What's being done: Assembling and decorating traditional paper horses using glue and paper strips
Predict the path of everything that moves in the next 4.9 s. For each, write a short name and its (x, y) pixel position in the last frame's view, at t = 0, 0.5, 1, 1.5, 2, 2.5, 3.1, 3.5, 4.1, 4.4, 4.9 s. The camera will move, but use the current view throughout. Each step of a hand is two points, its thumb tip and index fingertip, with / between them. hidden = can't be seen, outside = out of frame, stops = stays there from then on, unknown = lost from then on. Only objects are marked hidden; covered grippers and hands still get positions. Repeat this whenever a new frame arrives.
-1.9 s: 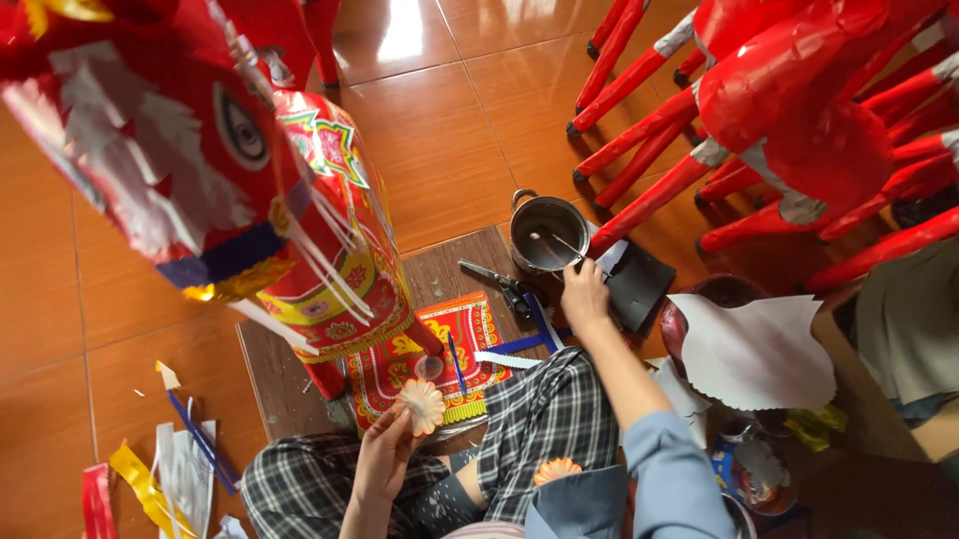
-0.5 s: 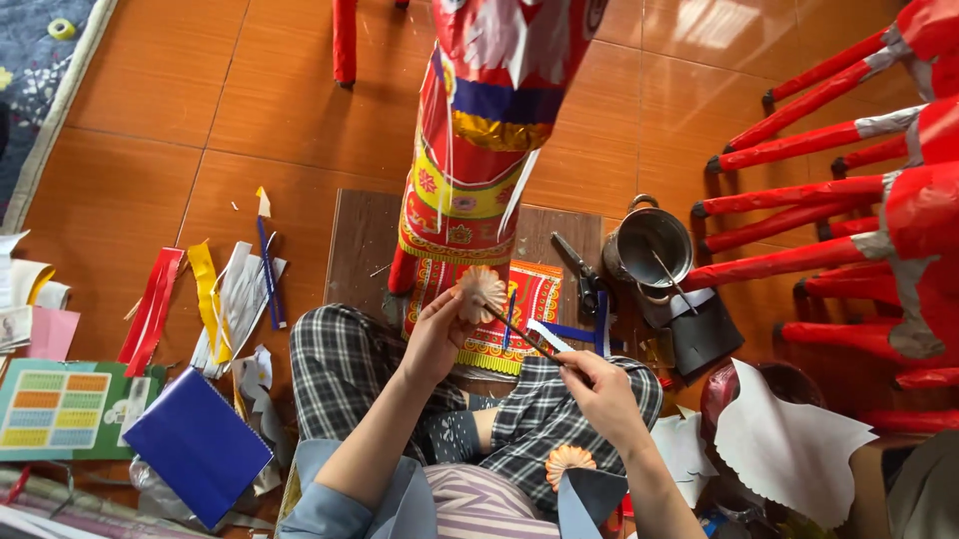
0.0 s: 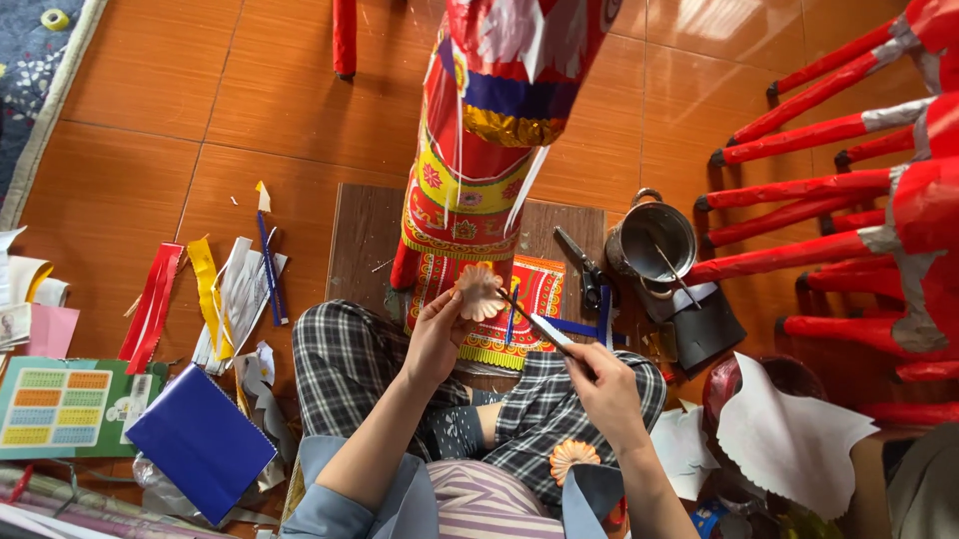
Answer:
peach paper flower: (479, 293) (497, 298) (525, 290) (516, 284) (517, 284) (525, 143) outside outside outside stops
glue brush: (539, 325) (646, 266) (666, 276) stops
left hand: (459, 295)/(471, 292) (472, 297)/(485, 292) (499, 289)/(513, 284) (495, 309)/(519, 258) (507, 271)/(498, 260) (506, 158)/(483, 101) outside outside outside outside (386, 52)/(445, 11)
right hand: (566, 364)/(559, 350) (665, 309)/(662, 301) (550, 315)/(534, 287) (530, 297)/(530, 298) (553, 291)/(552, 277) (541, 126)/(577, 149) outside outside outside outside (662, 93)/(634, 38)

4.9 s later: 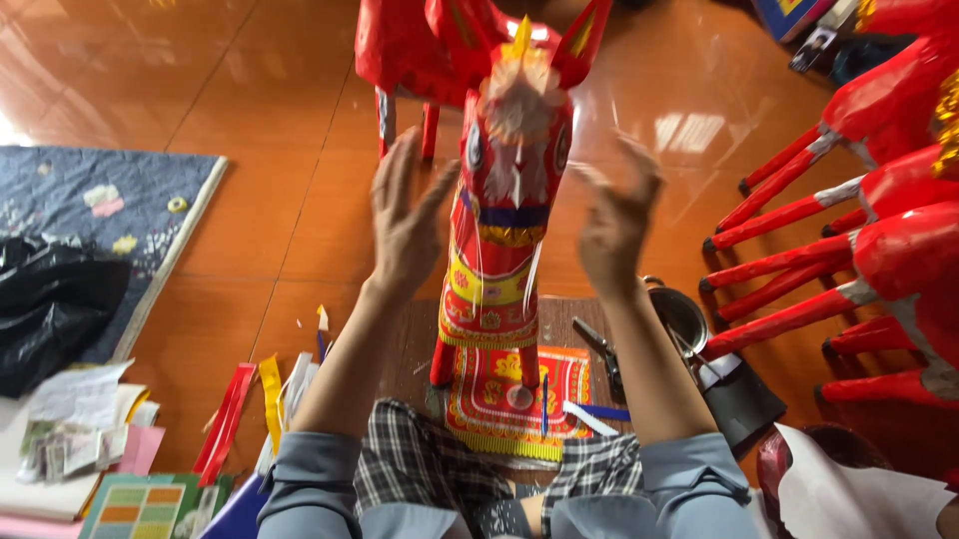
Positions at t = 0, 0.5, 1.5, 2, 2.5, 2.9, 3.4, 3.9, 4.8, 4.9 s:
peach paper flower: (585, 507) (585, 507) (585, 507) (585, 507) (585, 507) (585, 507) (585, 507) (627, 490) (709, 458) (719, 454)
decorated red paper horse: (499, 240) (506, 238) (304, 175) (169, 183) (222, 244) stops
left hand: (421, 192)/(456, 165) (452, 380)/(439, 345) (380, 407)/(378, 408) (401, 393)/(392, 394) (378, 385)/(372, 393) (392, 378)/(389, 388) (423, 388)/(422, 376) (420, 395)/(420, 390) (426, 377)/(427, 378) (422, 369)/(423, 365)
right hand: (605, 192)/(575, 164) (529, 380)/(532, 340) (348, 315)/(352, 314) (236, 291)/(242, 276) (260, 320)/(261, 281) (474, 331)/(477, 332) (602, 403)/(599, 399) (515, 479)/(515, 474) (729, 419)/(732, 428) (726, 434)/(733, 438)

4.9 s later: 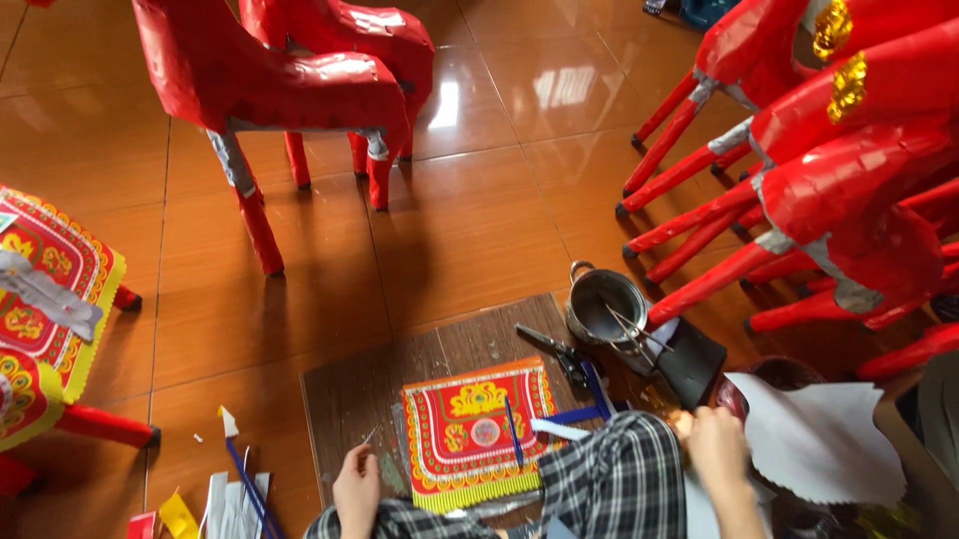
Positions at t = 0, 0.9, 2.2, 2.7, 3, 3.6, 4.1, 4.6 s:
glue brush: (628, 331) (628, 331) (628, 331) (628, 331) (619, 315) (594, 345) (529, 332) (416, 378)
plain red paper horse: (270, 87) (284, 89) (422, 314) (422, 325) (428, 316) stops
left hand: (370, 458)/(369, 449) (253, 190)/(228, 185) (415, 426)/(386, 410) (420, 422)/(390, 424) (427, 425)/(381, 413) (422, 440)/(379, 426) (405, 440)/(389, 427) (401, 445)/(389, 437)
right hand: (693, 426)/(699, 427) (442, 388)/(445, 388) (508, 386)/(517, 365) (547, 348)/(546, 351) (622, 337)/(615, 325) (596, 360)/(595, 367) (563, 403)/(552, 382) (464, 427)/(456, 398)

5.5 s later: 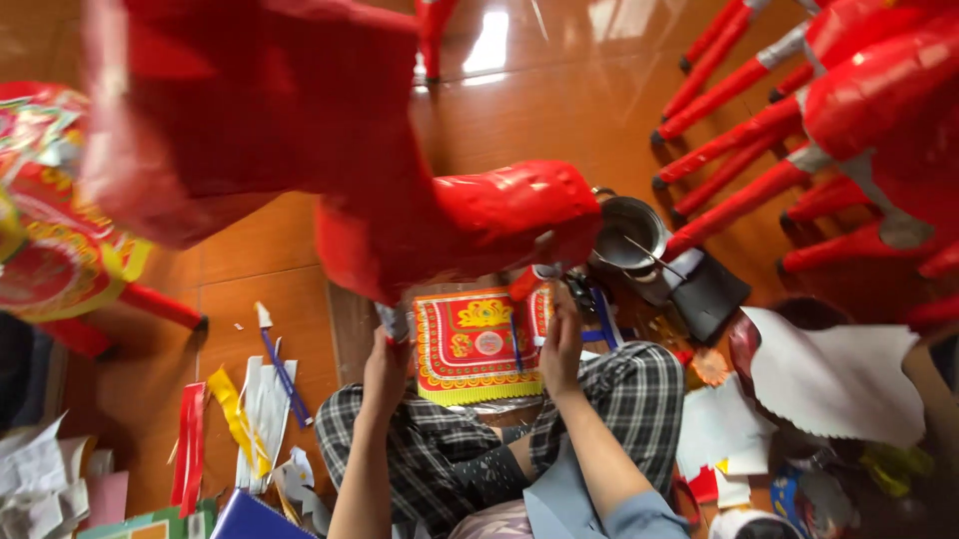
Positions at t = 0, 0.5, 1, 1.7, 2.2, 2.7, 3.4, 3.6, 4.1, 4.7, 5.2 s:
glue brush: (551, 277) (536, 291) (587, 269) (641, 247) hidden hidden hidden hidden hidden hidden (645, 266)
left hand: (411, 348)/(396, 338) (420, 342)/(397, 332) (420, 341)/(402, 331) (417, 347)/(396, 333) (484, 399)/(483, 377) (480, 414)/(466, 380) (477, 415)/(465, 379) (477, 413)/(465, 378) (444, 399)/(445, 385) (351, 403)/(350, 397) (293, 488)/(292, 488)
right hand: (557, 309)/(555, 302) (530, 308)/(541, 308) (482, 323)/(481, 322) (640, 265)/(639, 268) (643, 300)/(637, 289) (532, 345)/(521, 337) (523, 359)/(514, 351) (539, 388)/(536, 390) (622, 347)/(608, 333) (496, 362)/(490, 350) (597, 335)/(602, 338)

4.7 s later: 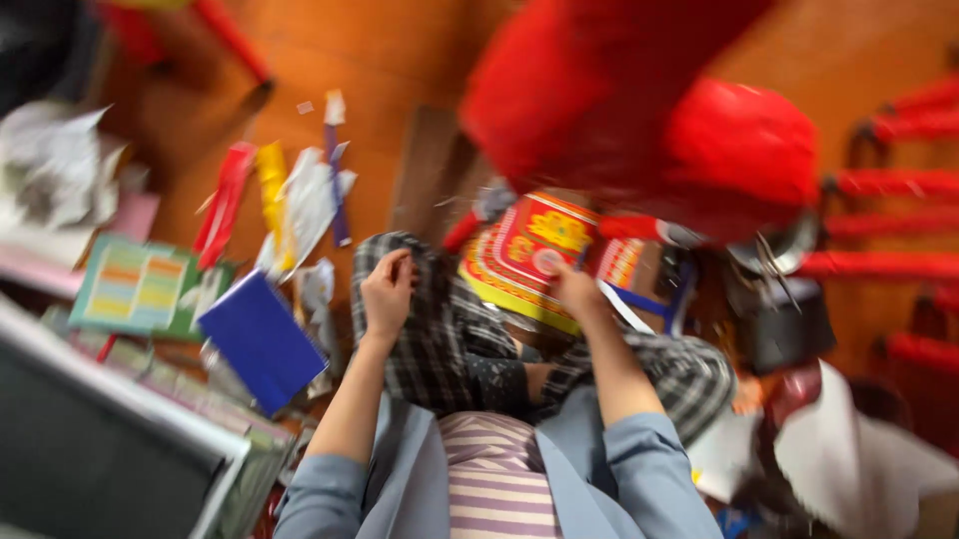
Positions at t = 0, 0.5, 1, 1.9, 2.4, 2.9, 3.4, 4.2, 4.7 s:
grey scalloped paper cutout: hidden (316, 288) (320, 293) (430, 310) (462, 304) (487, 309) (519, 303) (547, 289) (556, 284)
grey scalloped paper cutout: hidden hidden hidden hidden hidden (339, 265) (313, 309) stops
left hand: (408, 261)/(410, 255) (314, 299)/(313, 299) (332, 317)/(319, 326) (420, 316)/(425, 299) (458, 312)/(463, 296) (339, 297)/(339, 295) (530, 268)/(521, 255) (569, 260)/(553, 243) (572, 254)/(567, 229)
right hand: (555, 289)/(554, 274) (660, 313)/(661, 316) (615, 295)/(623, 290) (443, 328)/(440, 323) (458, 331)/(463, 330) (486, 312)/(500, 303) (522, 302)/(537, 279) (561, 275)/(572, 262) (561, 276)/(581, 263)

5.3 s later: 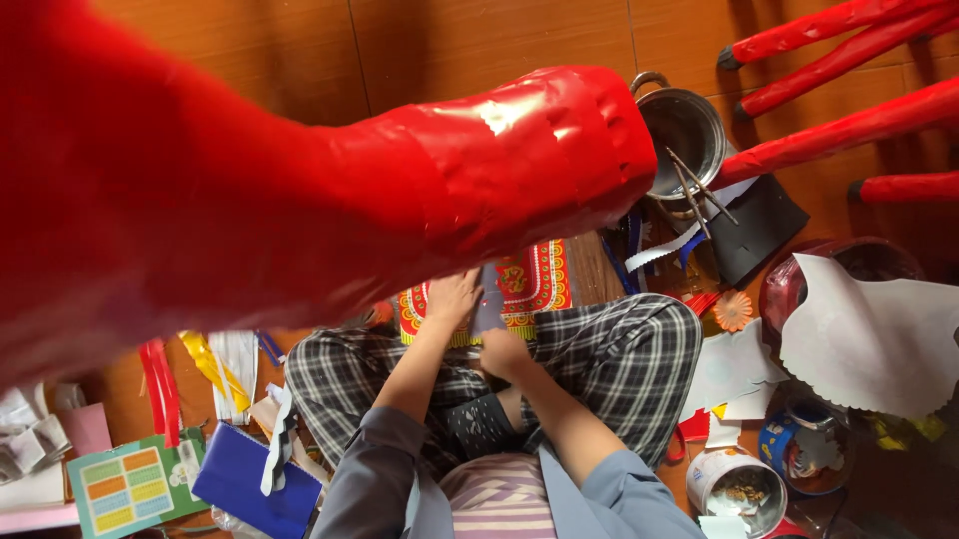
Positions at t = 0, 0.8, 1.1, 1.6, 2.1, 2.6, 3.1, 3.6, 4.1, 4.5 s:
red and yellow paper saddle panel: (502, 287) (502, 287) (502, 287) (479, 297) (479, 308) (486, 321) (473, 337) (465, 455) (452, 407) (476, 338)
grey scalloped paper cutout: (489, 302) (484, 293) (484, 293) (484, 293) (484, 293) (488, 288) (494, 314) (463, 410) (463, 358) (478, 300)
left hand: (480, 289)/(480, 265) (427, 335)/(427, 331) (411, 310)/(421, 325) (436, 338)/(430, 321) (433, 330)/(434, 318) (430, 325)/(410, 305) (458, 249)/(452, 236) (462, 401)/(474, 380) (301, 428)/(331, 422) (315, 349)/(314, 350)
right hand: (483, 349)/(485, 349) (555, 373)/(555, 364) (536, 350)/(535, 346) (491, 358)/(493, 362) (446, 357)/(459, 362) (452, 375)/(462, 385) (503, 345)/(502, 358) (493, 342)/(474, 321) (608, 314)/(605, 291) (630, 255)/(625, 257)

